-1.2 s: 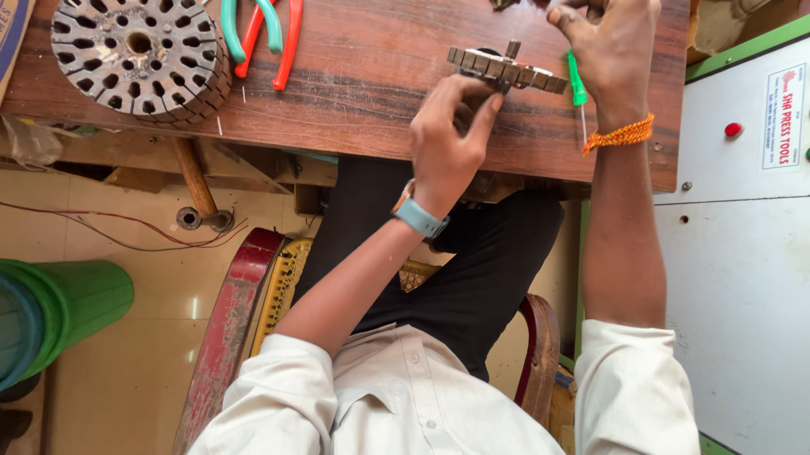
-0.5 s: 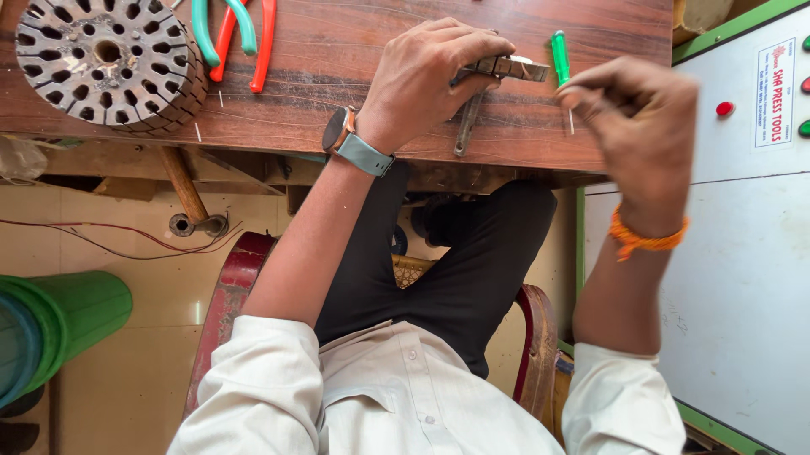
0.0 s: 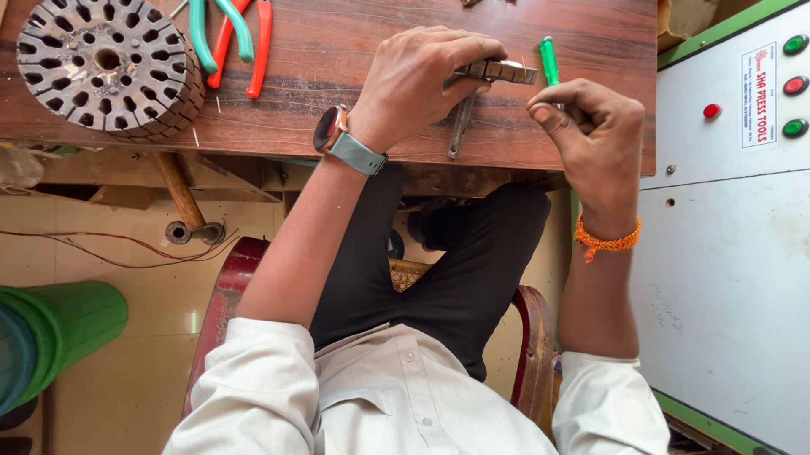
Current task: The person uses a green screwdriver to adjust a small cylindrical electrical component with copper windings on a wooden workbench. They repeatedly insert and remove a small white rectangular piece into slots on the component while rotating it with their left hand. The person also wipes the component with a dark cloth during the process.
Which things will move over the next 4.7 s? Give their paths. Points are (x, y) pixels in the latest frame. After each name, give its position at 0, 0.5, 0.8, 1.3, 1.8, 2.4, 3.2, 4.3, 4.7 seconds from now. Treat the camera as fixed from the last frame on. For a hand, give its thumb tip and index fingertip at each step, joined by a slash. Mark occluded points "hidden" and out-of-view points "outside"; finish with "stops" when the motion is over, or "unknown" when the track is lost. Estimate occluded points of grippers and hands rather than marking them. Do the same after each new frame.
left hand: (483, 81)/(496, 44) (484, 82)/(496, 43) (472, 88)/(502, 49) (473, 114)/(467, 104) (472, 91)/(466, 85) (487, 84)/(498, 43) (486, 81)/(488, 49) (473, 84)/(481, 46) (461, 90)/(474, 52)
right hand: (532, 105)/(536, 105) (515, 122)/(512, 114) (491, 142)/(481, 130) (518, 109)/(521, 111) (515, 15)/(519, 15) (577, 23)/(576, 15) (530, 93)/(538, 92) (562, 113)/(536, 100) (721, 60)/(686, 14)

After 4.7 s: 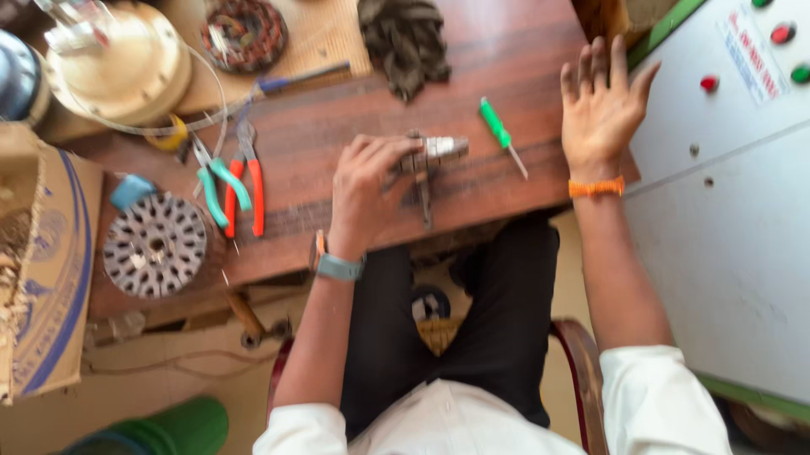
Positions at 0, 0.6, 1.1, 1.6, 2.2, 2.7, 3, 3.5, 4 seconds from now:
left hand: (420, 174)/(417, 144) (416, 177)/(417, 143) (418, 177)/(418, 144) (416, 177)/(418, 143) (418, 176)/(419, 144) (417, 176)/(419, 145) (417, 177)/(419, 144) (424, 178)/(418, 135) (207, 215)/(258, 200)
right hand: (660, 63)/(615, 31) (638, 65)/(589, 49) (634, 66)/(584, 51) (636, 66)/(587, 51) (636, 67)/(588, 50) (632, 69)/(586, 53) (617, 67)/(576, 60) (511, 114)/(507, 109) (573, 133)/(560, 141)

